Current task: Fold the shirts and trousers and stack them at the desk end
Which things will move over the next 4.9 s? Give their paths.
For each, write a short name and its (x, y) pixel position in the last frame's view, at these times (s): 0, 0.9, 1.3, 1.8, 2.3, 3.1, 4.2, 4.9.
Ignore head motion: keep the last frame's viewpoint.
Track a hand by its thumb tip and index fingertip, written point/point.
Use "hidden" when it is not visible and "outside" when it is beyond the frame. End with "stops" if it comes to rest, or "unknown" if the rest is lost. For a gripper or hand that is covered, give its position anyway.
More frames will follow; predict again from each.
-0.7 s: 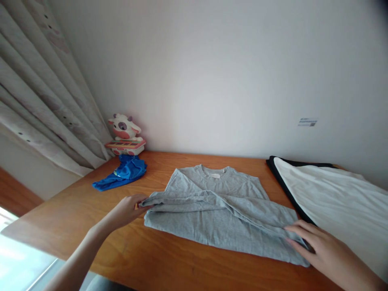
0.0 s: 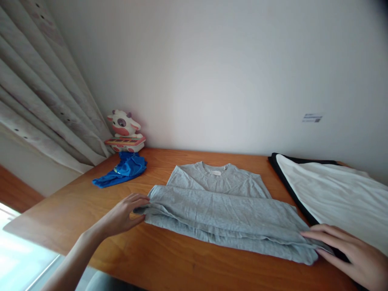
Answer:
left hand: (145, 215)/(152, 204) (138, 226)/(147, 214) (178, 237)/(183, 228) (180, 235)/(181, 241) (176, 224)/(184, 230) (164, 221)/(178, 220) (172, 216)/(175, 212) (143, 203)/(148, 206)

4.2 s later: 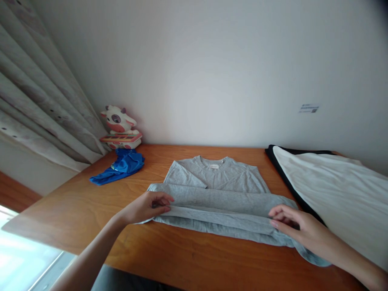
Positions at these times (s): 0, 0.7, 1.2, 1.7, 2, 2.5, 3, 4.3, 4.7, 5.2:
left hand: (170, 209)/(173, 206) (140, 198)/(145, 200) (144, 205)/(151, 208) (195, 214)/(195, 208) (199, 216)/(199, 217) (202, 218)/(203, 220) (214, 218)/(208, 221) (180, 215)/(181, 219) (176, 208)/(178, 210) (150, 192)/(153, 193)
right hand: (269, 220)/(268, 222) (307, 232)/(296, 227) (307, 243)/(282, 231) (252, 224)/(249, 221) (251, 221)/(249, 226) (250, 228)/(243, 230) (235, 221)/(234, 227) (258, 230)/(249, 234) (255, 224)/(251, 227) (288, 218)/(281, 214)

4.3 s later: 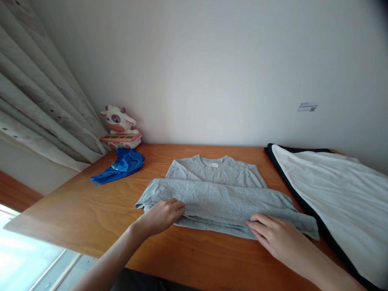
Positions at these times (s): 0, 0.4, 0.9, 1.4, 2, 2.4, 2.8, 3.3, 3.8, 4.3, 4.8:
grey t-shirt: (218, 197) (217, 197) (218, 198) (219, 192) (214, 189) stops
left hand: (180, 213)/(181, 216) (176, 206)/(178, 208) (150, 191)/(153, 191) (168, 153)/(168, 154) (174, 155)/(174, 154) (182, 170)/(184, 164) (179, 178)/(184, 172) (180, 178)/(185, 174) (182, 178)/(185, 174) (176, 178)/(182, 170) (174, 181)/(184, 174)
right hand: (256, 227)/(248, 230) (253, 221)/(249, 224) (285, 214)/(279, 210) (257, 158)/(256, 162) (248, 159)/(249, 159) (239, 169)/(243, 163) (240, 178)/(241, 172) (240, 179)/(241, 173) (242, 181)/(244, 174) (247, 182)/(245, 175) (246, 181)/(246, 175)

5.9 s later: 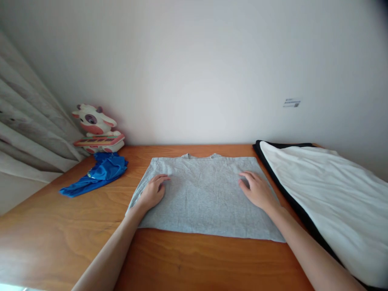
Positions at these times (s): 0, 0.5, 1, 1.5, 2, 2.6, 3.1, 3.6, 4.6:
grey t-shirt: (204, 194) (206, 195) (206, 196) (207, 212) (202, 212) (202, 211) (201, 211) (201, 211) (201, 207)
left hand: (161, 186)/(170, 181) (135, 220)/(123, 226) (128, 203)/(123, 205) (128, 214)/(129, 205) (174, 168)/(176, 166) (174, 172)/(175, 171) (172, 176)/(174, 174) (173, 177)/(180, 167) (173, 170)/(174, 165)
right hand: (242, 180)/(240, 176) (284, 230)/(287, 233) (290, 216)/(287, 218) (285, 228)/(286, 221) (227, 167)/(224, 165) (229, 169)/(227, 169) (230, 171)/(226, 171) (228, 171)/(225, 169) (230, 166)/(230, 165)

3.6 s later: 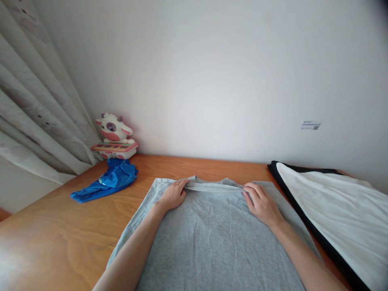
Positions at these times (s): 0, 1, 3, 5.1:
grey t-shirt: (212, 236) (213, 231) (213, 231) (318, 236)
left hand: (183, 192)/(191, 181) (183, 184)/(184, 178) (174, 195)/(172, 185) (276, 133)/(267, 129)
right hand: (244, 193)/(241, 190) (244, 186)/(244, 185) (260, 207)/(263, 196) unknown

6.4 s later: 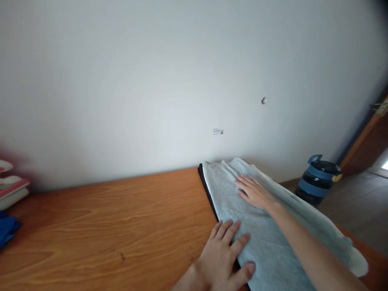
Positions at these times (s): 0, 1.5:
grey t-shirt: (273, 225) (211, 188)
left hand: (255, 274)/(251, 236) (119, 249)/(126, 231)
right hand: (241, 189)/(238, 180) (146, 235)/(147, 224)

